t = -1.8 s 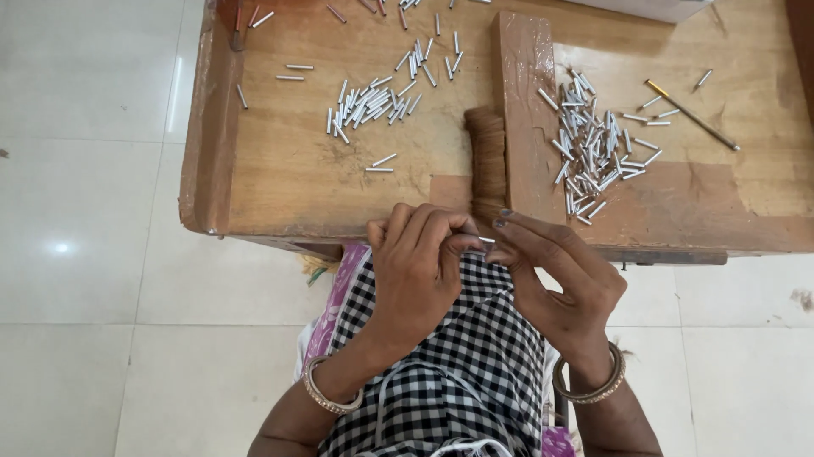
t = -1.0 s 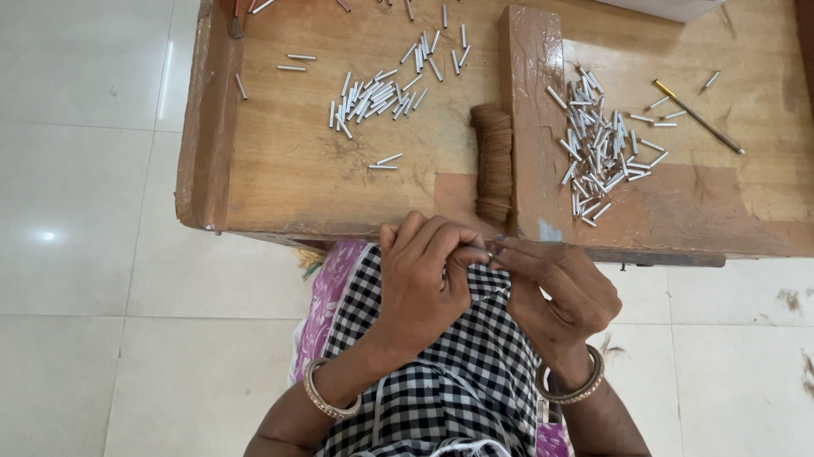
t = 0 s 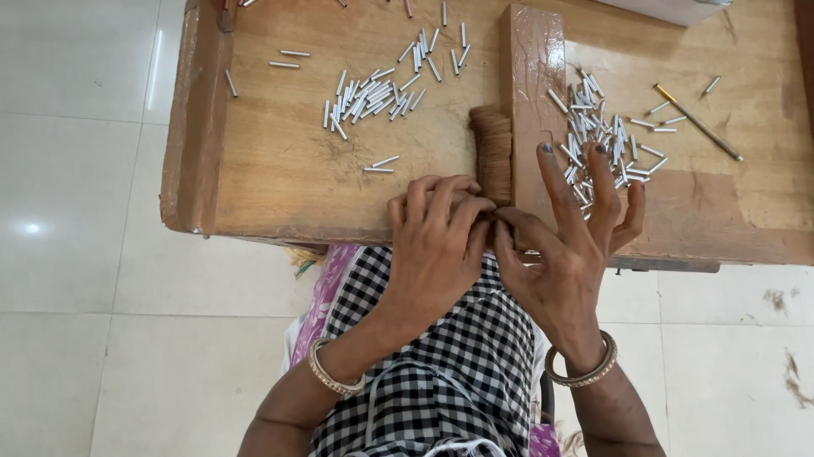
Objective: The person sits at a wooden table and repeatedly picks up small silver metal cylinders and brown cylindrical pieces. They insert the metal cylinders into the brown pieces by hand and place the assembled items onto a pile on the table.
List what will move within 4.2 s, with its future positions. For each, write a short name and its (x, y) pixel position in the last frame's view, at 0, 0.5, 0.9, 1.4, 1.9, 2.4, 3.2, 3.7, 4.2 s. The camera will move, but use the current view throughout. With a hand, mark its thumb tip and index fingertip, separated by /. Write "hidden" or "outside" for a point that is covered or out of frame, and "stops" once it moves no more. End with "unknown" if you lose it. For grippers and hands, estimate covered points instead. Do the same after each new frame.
small silver metal tube: (378, 170) (378, 170) (378, 170) (378, 170) (475, 252) (476, 255) (474, 252) (487, 267) (543, 186)
left hand: (482, 226)/(485, 205) (506, 240)/(502, 230) (485, 253)/(499, 248) (419, 213)/(416, 202) (449, 248)/(453, 235) (457, 243)/(458, 237) (445, 244)/(447, 236) (467, 258)/(467, 253) (483, 273)/(465, 209)
right hand: (501, 226)/(507, 223) (521, 244)/(530, 239) (532, 238)/(528, 238) (522, 249)/(507, 243) (498, 251)/(499, 247) (514, 248)/(506, 249) (501, 252)/(493, 229) (516, 261)/(510, 258) (497, 234)/(501, 221)

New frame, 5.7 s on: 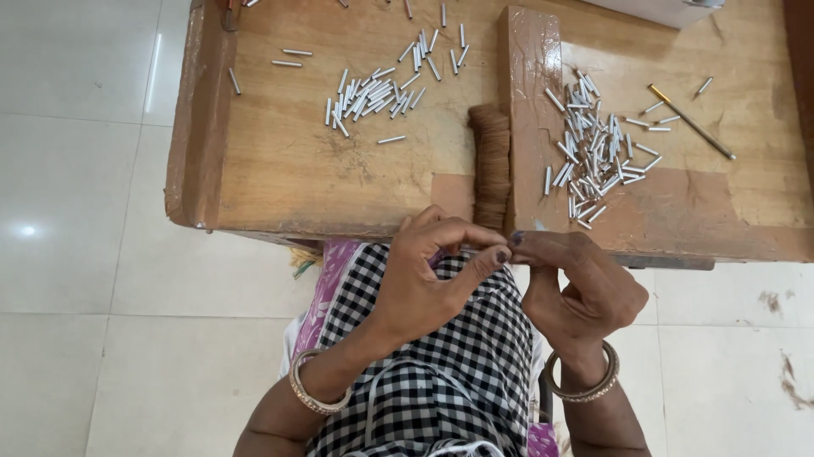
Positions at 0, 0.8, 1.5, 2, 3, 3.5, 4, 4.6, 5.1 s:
small silver metal tube: (390, 140) (505, 250) (497, 241) (497, 239) (498, 260) (541, 173) stops
left hand: (502, 258)/(502, 247) (484, 244)/(491, 235) (479, 232)/(479, 231) (472, 233)/(474, 233) (481, 250)/(488, 258) (496, 263)/(480, 199) (495, 219)/(497, 197) (513, 233)/(511, 223) (507, 254)/(504, 246)
right hand: (543, 232)/(533, 237) (527, 245)/(528, 244) (526, 246)/(519, 229) (514, 249)/(516, 214) (528, 259)/(521, 256) (507, 218)/(513, 209) (513, 216)/(520, 209) (519, 248)/(543, 213) (525, 244)/(524, 234)

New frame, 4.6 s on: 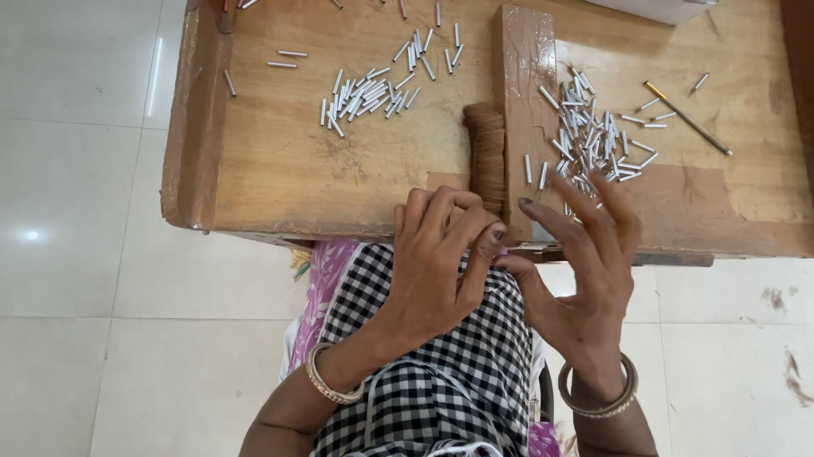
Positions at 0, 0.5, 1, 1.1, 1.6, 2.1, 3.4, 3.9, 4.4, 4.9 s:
small silver metal tube: hidden hidden (326, 141) (335, 148) (480, 251) (471, 243) (480, 265) (531, 152) stops
left hand: (497, 234)/(495, 223) (492, 256)/(489, 247) (313, 144)/(318, 135) (318, 146)/(325, 138) (474, 249)/(468, 247) (458, 235)/(450, 233) (466, 252)/(465, 258) (468, 242)/(457, 184) (479, 208)/(478, 187) (497, 240)/(494, 231)
right hand: (504, 249)/(526, 213) (509, 245)/(507, 235) (507, 247)/(491, 241) (498, 243)/(488, 242) (497, 245)/(507, 242) (489, 246)/(489, 222) (514, 266)/(499, 266) (487, 209)/(492, 201) (509, 222)/(515, 213) (514, 238)/(514, 227)

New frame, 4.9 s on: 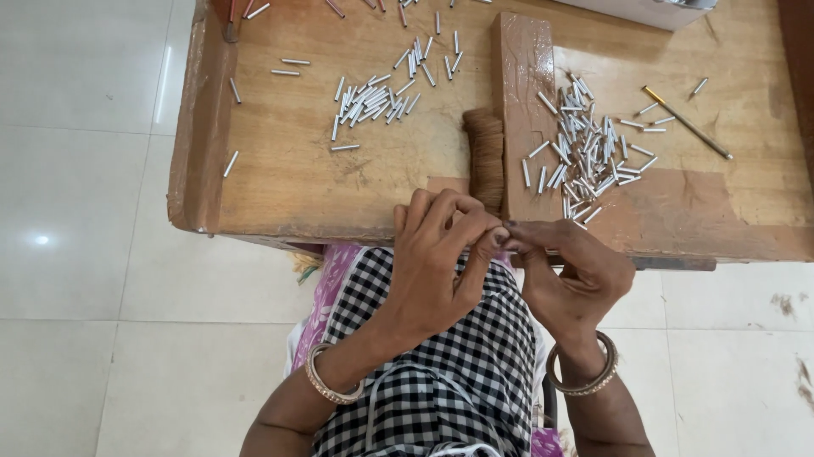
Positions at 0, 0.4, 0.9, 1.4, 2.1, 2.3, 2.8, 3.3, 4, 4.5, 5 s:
small silver metal tube: (345, 147) (345, 147) (356, 175) (481, 258) (478, 246) (477, 246) (486, 256) hidden hidden hidden hidden
left hand: (499, 237)/(496, 229) (475, 248)/(472, 244) (362, 176)/(365, 162) (468, 250)/(465, 247) (456, 236)/(455, 233) (456, 238)/(456, 233) (468, 245)/(468, 239) (467, 229)/(461, 179) (488, 226)/(488, 216) (471, 243)/(477, 237) (250, 175)/(236, 170)
right hand: (516, 236)/(516, 225) (500, 236)/(494, 232) (502, 236)/(495, 237) (507, 245)/(503, 246) (504, 253)/(488, 234) (501, 253)/(485, 233) (517, 243)/(502, 248) (482, 209)/(488, 202) (507, 230)/(513, 225) (518, 228)/(503, 225) (498, 238)/(480, 236)

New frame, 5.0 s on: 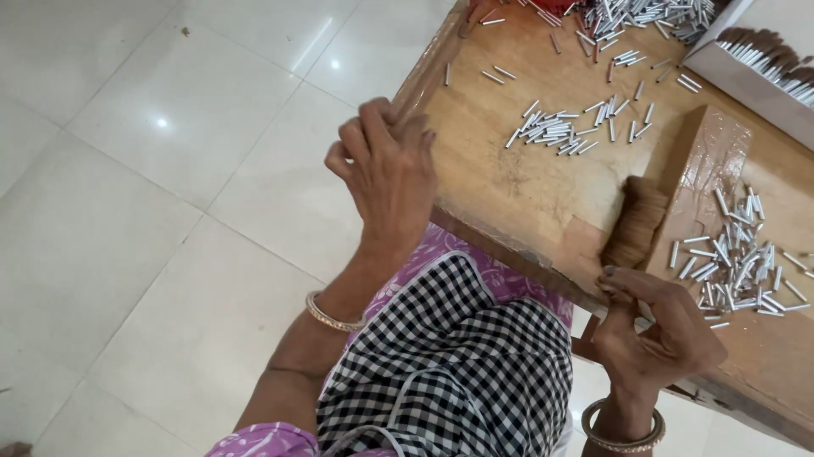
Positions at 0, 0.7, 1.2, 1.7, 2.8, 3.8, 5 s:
small silver metal tube: (424, 129) (634, 298) (630, 284) (619, 272) (554, 240) (604, 298) hidden
left hand: (432, 138)/(424, 129) (614, 284)/(620, 280) (599, 271)/(611, 263) (591, 264)/(597, 254) (537, 234)/(543, 226) (579, 280)/(588, 288) unknown
right hand: (631, 288)/(619, 277) (661, 299)/(665, 297) (648, 298)/(655, 281) (650, 288)/(659, 260) (583, 249)/(572, 233) (622, 311)/(622, 300) (785, 259)/outside

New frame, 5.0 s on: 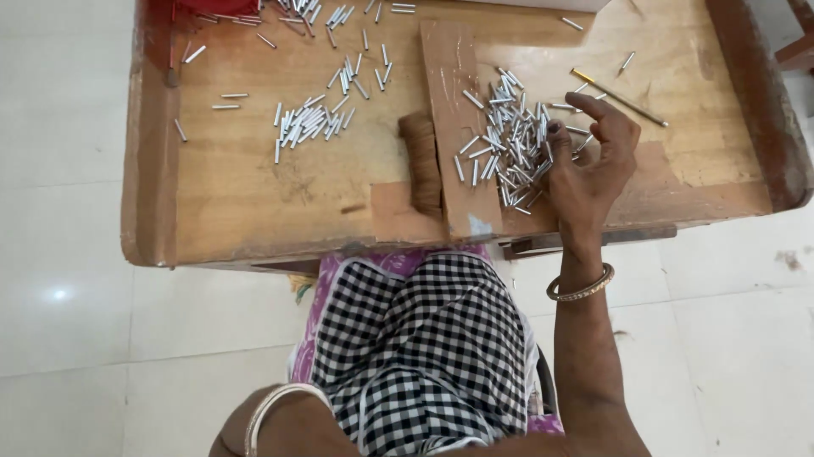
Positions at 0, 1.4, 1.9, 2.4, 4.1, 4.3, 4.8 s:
bundle of brown bristles: (421, 161) (421, 161) (421, 161) (421, 161) (421, 161) (421, 161) (401, 195)
right hand: (551, 130)/(569, 103) (538, 121)/(550, 104) (534, 129)/(545, 111) (528, 136)/(537, 121) (540, 145)/(548, 125) (496, 138)/(479, 123) (411, 171)/(404, 160)

